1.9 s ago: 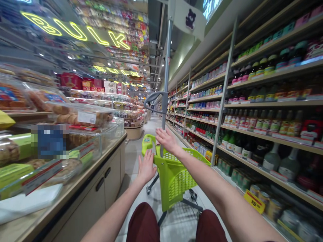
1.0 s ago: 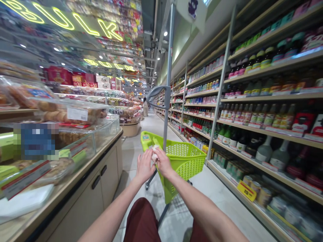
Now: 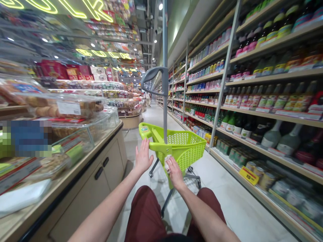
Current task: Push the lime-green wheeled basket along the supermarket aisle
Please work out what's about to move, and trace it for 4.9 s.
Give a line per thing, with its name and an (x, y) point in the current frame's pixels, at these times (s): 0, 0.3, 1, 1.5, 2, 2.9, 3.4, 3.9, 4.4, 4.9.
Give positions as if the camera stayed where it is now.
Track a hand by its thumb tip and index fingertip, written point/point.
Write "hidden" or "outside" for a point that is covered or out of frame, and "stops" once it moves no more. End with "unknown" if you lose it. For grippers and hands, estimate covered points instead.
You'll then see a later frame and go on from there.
lime-green child's shopping cart: (175, 150) (176, 151) (177, 152) (175, 151) (178, 153) (175, 155) (175, 158) (176, 160) stops
crumpled white wipe: (167, 164) (168, 152) (158, 148) (161, 145) (169, 147) (179, 145) (189, 145) (199, 143) (193, 144) (182, 140)
left hand: (150, 155)/(149, 140) (151, 170)/(153, 155) (148, 169)/(154, 156) (145, 147)/(147, 139) (155, 149)/(157, 142) (177, 151)/(175, 145) (173, 151)/(170, 140) (168, 148)/(165, 139) (171, 149)/(169, 140) (185, 144)/(184, 134)
right hand: (170, 167)/(166, 160) (171, 156)/(167, 148) (158, 159)/(155, 152) (164, 149)/(160, 142) (172, 149)/(169, 142) (183, 147)/(177, 140) (192, 145)/(187, 139) (200, 146)/(196, 139) (195, 147)/(191, 140) (182, 147)/(181, 134)

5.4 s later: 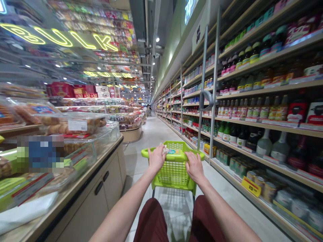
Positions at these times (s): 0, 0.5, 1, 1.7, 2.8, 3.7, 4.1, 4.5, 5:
lime-green child's shopping cart: (174, 168) (172, 168) (173, 169) (172, 169) (173, 171) (167, 170) (169, 171) (172, 170) (172, 169)
crumpled white wipe: (165, 151) (167, 151) (177, 152) (173, 150) (159, 151) (142, 151) (154, 153) (165, 152) (152, 149)
left hand: (167, 153)/(167, 147) (167, 155)/(167, 147) (176, 157)/(177, 149) (173, 156)/(175, 149) (160, 154)/(159, 151) (143, 157)/(146, 150) (154, 160)/(157, 152) (164, 157)/(167, 151) (154, 151)/(154, 146)
right hand: (188, 162)/(184, 153) (185, 163)/(181, 152) (185, 164)/(181, 152) (188, 161)/(187, 149) (186, 160)/(183, 154) (180, 162)/(179, 155) (177, 163)/(174, 154) (178, 161)/(176, 153) (176, 161)/(174, 153)

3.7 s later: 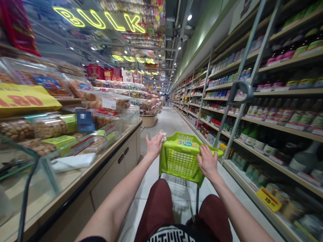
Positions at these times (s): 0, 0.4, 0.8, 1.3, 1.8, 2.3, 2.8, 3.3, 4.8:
lime-green child's shopping cart: (185, 159) (186, 160) (189, 160) (190, 159) (190, 159) (188, 161) (190, 158) (194, 159) (190, 159)
crumpled white wipe: (163, 136) (174, 141) (185, 142) (172, 136) (200, 142) (211, 149) (200, 144) (193, 142) (212, 144)
left hand: (164, 142)/(167, 136) (173, 146)/(178, 140) (184, 146)/(188, 142) (174, 138)/(174, 133) (188, 141)/(187, 137) (180, 146)/(178, 143) (182, 147)/(180, 143) (189, 148)/(186, 145) (183, 148)/(180, 140)
right hand: (200, 155)/(199, 147) (196, 155)/(194, 146) (197, 153)/(196, 146) (196, 153)/(195, 144) (200, 145)/(198, 136) (212, 152)/(207, 145) (204, 148)/(199, 141) (197, 145)/(192, 139) (216, 148)/(212, 142)

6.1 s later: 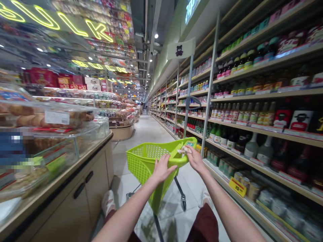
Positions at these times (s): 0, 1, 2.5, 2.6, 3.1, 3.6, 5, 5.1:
crumpled white wipe: (185, 150) (186, 146) (174, 169) (173, 165) (186, 152) (178, 156) hidden hidden
left hand: (177, 166)/(172, 155) (168, 172)/(167, 159) (158, 176)/(159, 161) (158, 177)/(158, 162) (156, 174)/(157, 159) (158, 176)/(159, 161) (169, 164)/(170, 156) (172, 163)/(172, 155)
right hand: (189, 152)/(185, 147) (187, 158)/(182, 153) (175, 182)/(170, 178) (175, 177)/(171, 173) (188, 161)/(183, 156) (184, 158)/(179, 154) (172, 164)/(169, 153) (174, 165)/(170, 153)

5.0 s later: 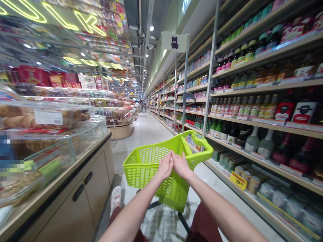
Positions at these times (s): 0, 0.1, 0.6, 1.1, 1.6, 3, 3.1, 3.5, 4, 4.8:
lime-green child's shopping cart: (165, 170) (165, 169) (167, 168) (167, 169) (167, 170) (170, 172) (171, 171) (172, 170) (171, 168) (167, 167)
crumpled white wipe: hidden hidden (173, 162) (174, 165) (174, 167) (142, 171) (132, 172) (152, 170) (165, 166) (173, 162)
left hand: (170, 162)/(171, 154) (174, 161)/(173, 153) (171, 166)/(172, 158) (170, 166)/(174, 160) (170, 167)/(174, 161) (138, 174)/(143, 166) (131, 174)/(135, 167) (150, 173)/(154, 166) (162, 168)/(164, 160) (159, 176)/(156, 163)
right hand: (174, 162)/(170, 151) (176, 164)/(172, 151) (180, 166)/(177, 153) (184, 165)/(178, 153) (180, 166)/(176, 156) (173, 173)/(169, 169) (174, 173)/(169, 170) (172, 172)/(170, 168) (170, 169)/(168, 163) (175, 164)/(172, 163)

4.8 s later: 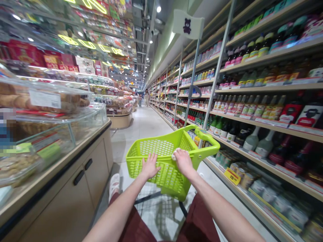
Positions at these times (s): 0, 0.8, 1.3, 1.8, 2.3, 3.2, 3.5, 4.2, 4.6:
crumpled white wipe: (175, 155) (164, 157) (169, 153) (167, 158) (192, 154) (183, 174) (191, 161) (184, 154) (176, 168)
left hand: (160, 167)/(157, 155) (154, 168)/(152, 155) (167, 151)/(168, 147) (171, 157)/(170, 156) (172, 179)/(172, 173) (187, 177)/(187, 174) (189, 172)/(190, 167) (168, 180)/(170, 168) (163, 181)/(166, 167)
right hand: (177, 157)/(174, 155) (162, 161)/(160, 160) (170, 151)/(168, 147) (170, 166)/(169, 153) (196, 161)/(189, 156) (187, 184)/(181, 173) (195, 169)/(189, 164) (184, 167)/(178, 163) (176, 177)/(170, 174)

